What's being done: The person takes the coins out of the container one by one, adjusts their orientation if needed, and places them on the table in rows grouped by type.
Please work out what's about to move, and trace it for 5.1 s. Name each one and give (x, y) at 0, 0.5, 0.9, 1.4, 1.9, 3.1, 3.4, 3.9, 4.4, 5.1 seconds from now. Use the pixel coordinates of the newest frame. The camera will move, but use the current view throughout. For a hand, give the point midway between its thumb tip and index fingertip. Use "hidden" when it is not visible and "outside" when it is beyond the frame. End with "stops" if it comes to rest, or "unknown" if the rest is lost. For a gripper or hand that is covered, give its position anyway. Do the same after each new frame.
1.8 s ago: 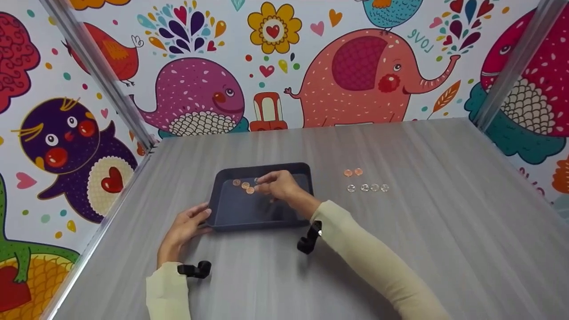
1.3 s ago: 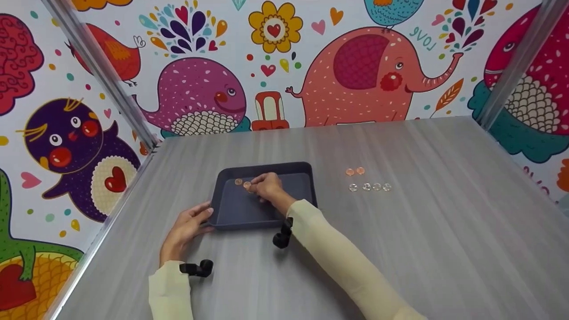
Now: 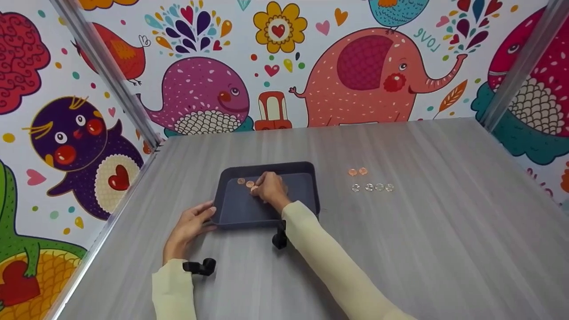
copper coin: (254, 189) (255, 189) (254, 191) (253, 194) (253, 197) (290, 180) (306, 173) (348, 157) (369, 165) (373, 170)
right hand: (254, 193) (251, 193) (252, 197) (250, 198) (252, 201) (285, 186) (301, 179) (345, 163) (367, 169) (369, 174)

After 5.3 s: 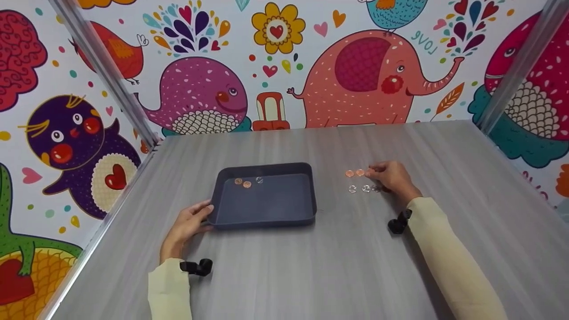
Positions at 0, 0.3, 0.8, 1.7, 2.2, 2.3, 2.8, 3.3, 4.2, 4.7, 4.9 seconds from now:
right hand: (367, 175) (368, 174) (367, 174) (329, 157) (297, 163) (291, 164) (263, 173) (251, 176) (246, 185) (246, 189) (246, 191)

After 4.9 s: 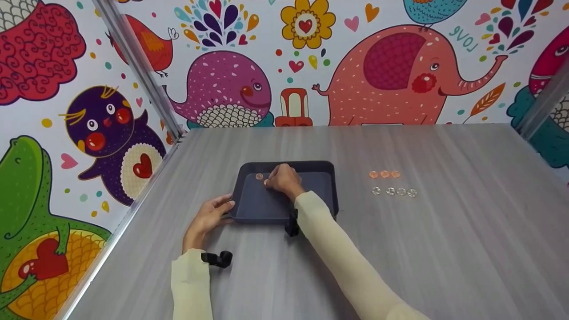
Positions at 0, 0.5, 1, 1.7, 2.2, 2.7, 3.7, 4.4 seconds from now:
copper coin: (267, 182) (267, 183) (268, 184) (267, 189) (265, 181) (283, 177) (351, 166) (398, 159)
right hand: (267, 187) (266, 188) (267, 187) (265, 192) (264, 187) (280, 183) (346, 172) (395, 164)

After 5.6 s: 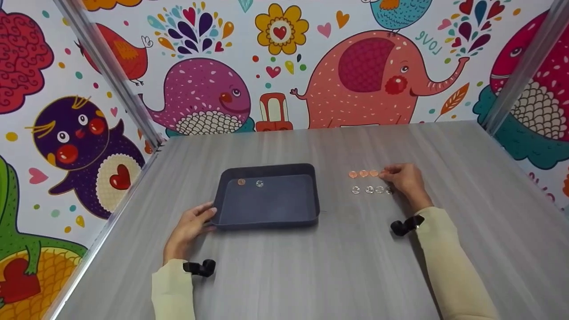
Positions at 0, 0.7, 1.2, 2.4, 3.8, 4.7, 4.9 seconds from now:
right hand: (382, 176) (384, 173) (354, 158) (282, 170) (258, 186) (259, 193) (260, 192)

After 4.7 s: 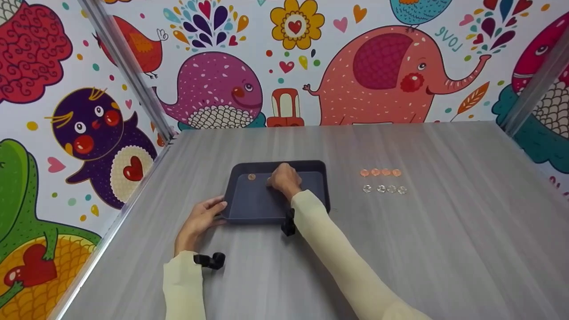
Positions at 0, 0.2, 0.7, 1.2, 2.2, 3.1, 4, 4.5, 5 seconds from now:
silver coin: (269, 181) (270, 182) (270, 182) (268, 182) (272, 185) (282, 182) (338, 167) (379, 169) (408, 172)
right hand: (269, 188) (270, 188) (268, 186) (269, 188) (269, 188) (280, 185) (334, 171) (376, 173) (406, 177)

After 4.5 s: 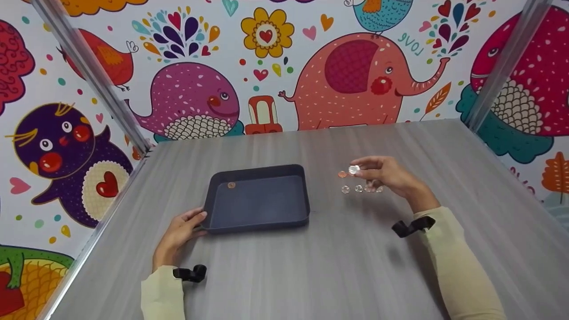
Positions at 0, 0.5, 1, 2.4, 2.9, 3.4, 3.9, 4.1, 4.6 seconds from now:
silver coin: (354, 170) (382, 171) (391, 181) (389, 188) stops
right hand: (352, 174) (381, 175) (389, 184) (377, 172) (352, 163) (312, 167) (276, 172) (267, 173) (247, 180)

